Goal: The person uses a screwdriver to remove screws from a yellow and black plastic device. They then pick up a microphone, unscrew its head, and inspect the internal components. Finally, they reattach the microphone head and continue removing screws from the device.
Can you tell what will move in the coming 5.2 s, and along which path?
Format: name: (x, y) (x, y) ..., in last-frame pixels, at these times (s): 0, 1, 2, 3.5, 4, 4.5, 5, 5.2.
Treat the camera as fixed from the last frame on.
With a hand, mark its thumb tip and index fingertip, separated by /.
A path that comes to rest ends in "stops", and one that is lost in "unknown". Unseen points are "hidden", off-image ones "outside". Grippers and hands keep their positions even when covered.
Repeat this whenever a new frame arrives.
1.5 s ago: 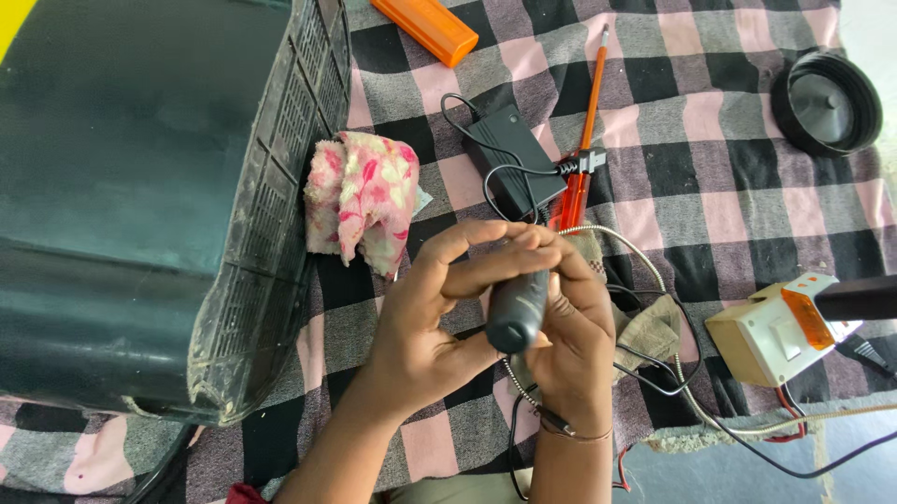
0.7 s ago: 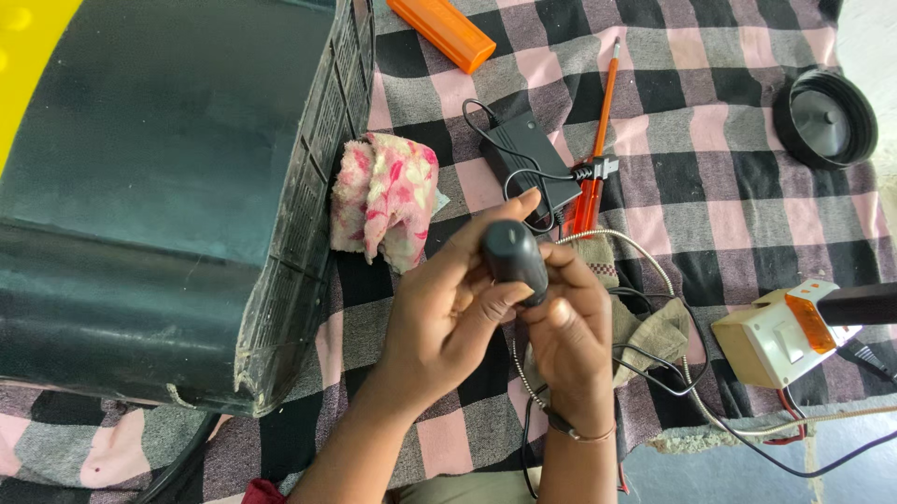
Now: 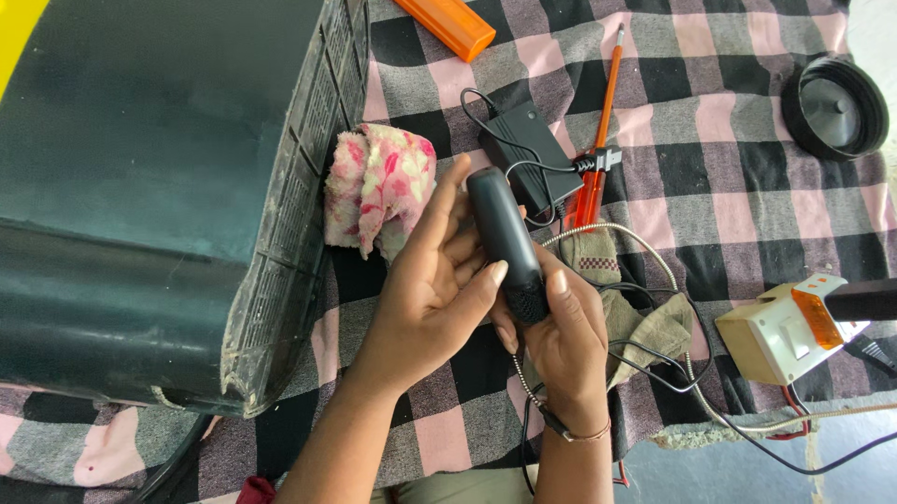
black cylindrical microphone body: (500, 227) (446, 231) (415, 242) (496, 242) (495, 245) (483, 247) (472, 262) (474, 266)
black textured microphone head: (524, 300) (487, 287) (511, 268) (518, 332) stops
left hand: (498, 266)/(461, 159) (468, 242)/(426, 189) (427, 215)/(403, 200) (488, 314)/(465, 165) (493, 314)/(481, 176) (480, 287)/(472, 179) (484, 275)/(493, 250) (487, 283)/(498, 256)
right hand: (565, 271)/(502, 235) (469, 294)/(482, 236) (498, 292)/(530, 278) (508, 287)/(501, 266) (510, 283)/(499, 277) (499, 296)/(491, 266) (477, 308)/(479, 290) (477, 310)/(479, 292)

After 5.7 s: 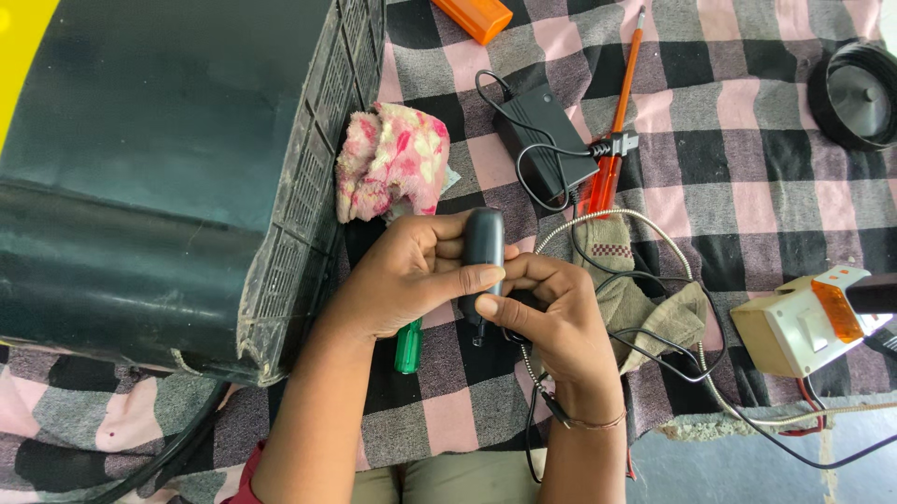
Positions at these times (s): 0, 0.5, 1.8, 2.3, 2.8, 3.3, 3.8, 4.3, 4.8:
black cylindrical microphone body: (484, 260) (504, 243) (503, 247) (502, 248) (498, 251) (450, 191) (441, 193) (462, 214) (455, 208)
black textured microphone head: (521, 312) (537, 315) (532, 316) (534, 319) (536, 326) (517, 278) (542, 230) (523, 261) (525, 256)
left hand: (494, 274)/(507, 243) (498, 308)/(514, 205) (489, 310)/(506, 195) (487, 318)/(507, 203) (490, 316)/(510, 191) (468, 205)/(454, 157) (455, 204)/(461, 175) (477, 232)/(464, 182) (472, 224)/(466, 179)
right hand: (485, 305)/(488, 282) (526, 268)/(506, 273) (513, 268)/(501, 270) (513, 273)/(502, 274) (518, 279)/(497, 279) (550, 268)/(522, 216) (525, 259)/(557, 215) (549, 245)/(532, 272) (505, 270)/(534, 229)

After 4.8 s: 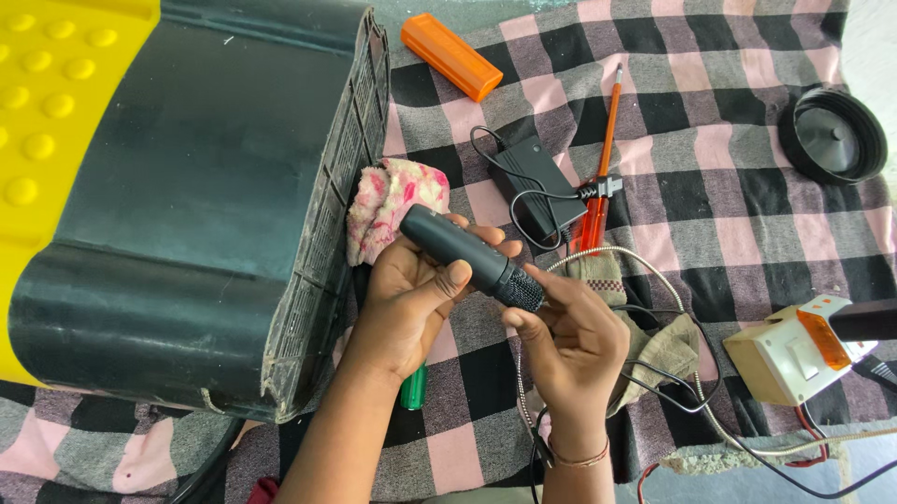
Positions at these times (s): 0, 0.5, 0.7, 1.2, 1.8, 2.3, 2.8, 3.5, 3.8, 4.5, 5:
black cylindrical microphone body: (454, 249) (465, 258) (458, 255) (440, 245) (433, 238) (435, 243) (443, 249) (675, 213) (692, 221) (682, 248) (682, 248)
black textured microphone head: (520, 290) (526, 294) (517, 301) (494, 283) (498, 276) (502, 279) (505, 290) (683, 275) (699, 265) (715, 294) (715, 294)
green-handled screwdriver: (413, 382) (413, 382) (413, 382) (413, 382) (413, 382) (413, 382) (413, 382) (413, 382) (413, 382) (435, 385) (478, 408)
left hand: (469, 264)/(463, 223) (487, 284)/(481, 240) (473, 281)/(478, 234) (458, 270)/(456, 225) (447, 262)/(451, 218) (453, 266)/(451, 223) (464, 269)/(461, 230) (456, 249)/(442, 192) (414, 224)/(423, 200) outside (366, 350)/(379, 302)
right hand: (503, 304)/(528, 265) (555, 285)/(524, 312) (546, 284)/(491, 312) (502, 283)/(489, 273) (483, 296)/(501, 264) (479, 296)/(505, 258) (496, 293)/(497, 279) (678, 285)/(681, 275) (663, 285)/(714, 273) (441, 395)/(470, 382) (529, 364)/(515, 351)

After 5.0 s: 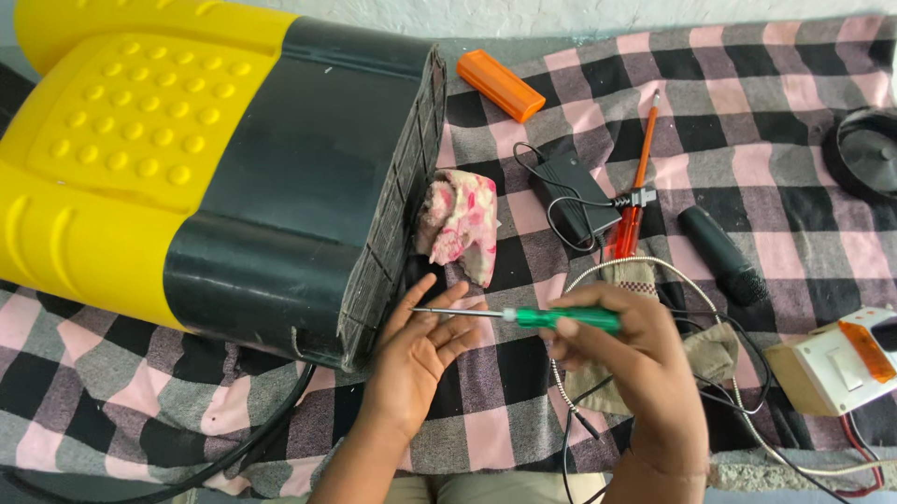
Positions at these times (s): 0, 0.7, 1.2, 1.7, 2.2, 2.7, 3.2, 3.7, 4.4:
green-handled screwdriver: (526, 318) (457, 303) (451, 300) (455, 299) (456, 310) (457, 328) (452, 327) (455, 318) (463, 314)
left hand: (426, 311)/(435, 276) (429, 302)/(457, 283) (443, 303)/(464, 279) (434, 300)/(449, 274) (437, 300)/(455, 285) (431, 299)/(440, 284) (429, 300)/(443, 276) (426, 300)/(438, 284) (425, 298)/(435, 286)
right hand: (565, 323)/(553, 315) (479, 320)/(482, 303) (485, 316)/(486, 300) (479, 323)/(486, 302) (470, 323)/(486, 306) (487, 309)/(497, 333) (489, 344)/(492, 317) (497, 334)/(495, 296) (492, 350)/(509, 298)

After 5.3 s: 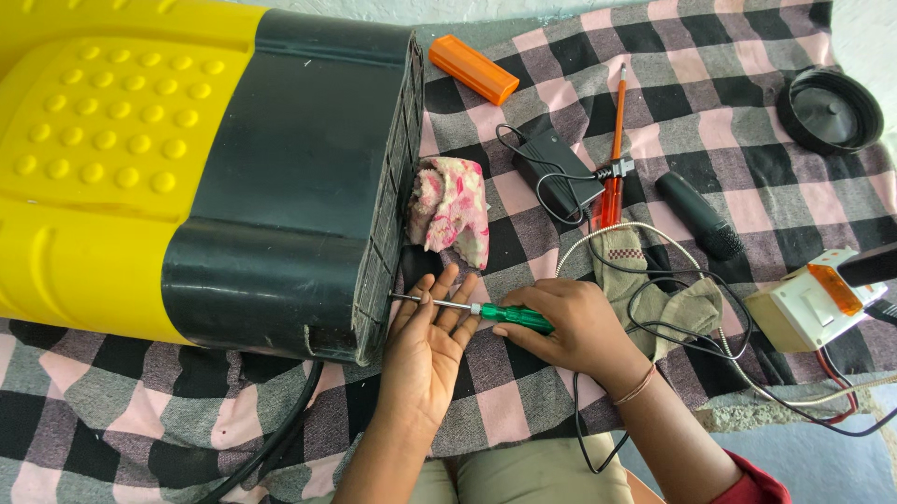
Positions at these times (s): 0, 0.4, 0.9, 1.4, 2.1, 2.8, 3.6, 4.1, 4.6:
black power adapter with cord: (558, 174) (558, 174) (558, 174) (548, 157) (543, 176) (531, 191) stops
right hand: (497, 334)/(503, 306) (499, 339)/(505, 303) (498, 345)/(505, 298) (546, 195)/(570, 144) (582, 164)/(582, 158) (634, 147)/(593, 153) (550, 288)/(561, 288) (514, 327)/(514, 327) (490, 302)/(491, 294)

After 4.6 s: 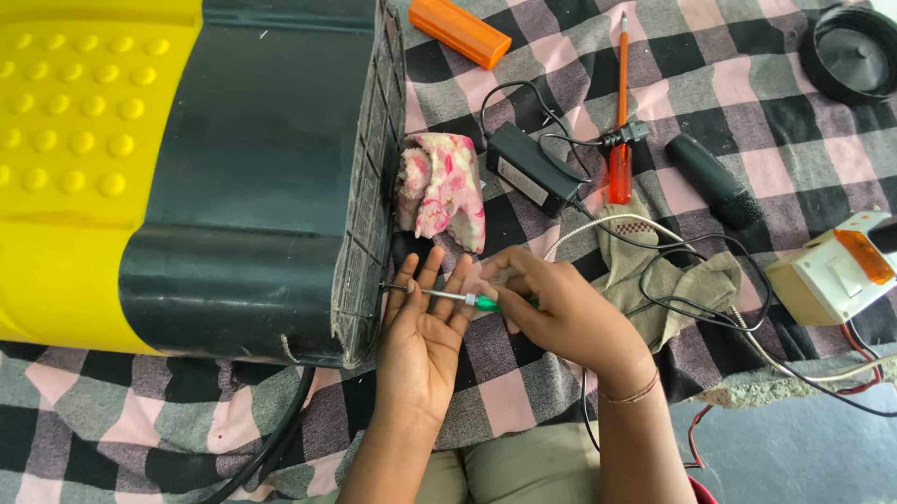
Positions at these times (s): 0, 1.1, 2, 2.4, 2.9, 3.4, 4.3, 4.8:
green-handled screwdriver: (476, 301) (474, 295) (475, 303) (475, 303) (476, 300) (480, 286) stops
left hand: (412, 281)/(417, 256) (430, 285)/(445, 276) (421, 285)/(428, 275) (415, 285)/(420, 273) (392, 297)/(396, 261) (360, 330)/(387, 273) (382, 318)/(382, 276) (366, 316)/(391, 273)
right hand: (485, 293)/(487, 284) (527, 275)/(537, 292) (506, 303)/(522, 324) (485, 296)/(493, 291) (479, 282)/(484, 297) (476, 295)/(491, 265) (490, 288)/(489, 240) (500, 297)/(486, 263)

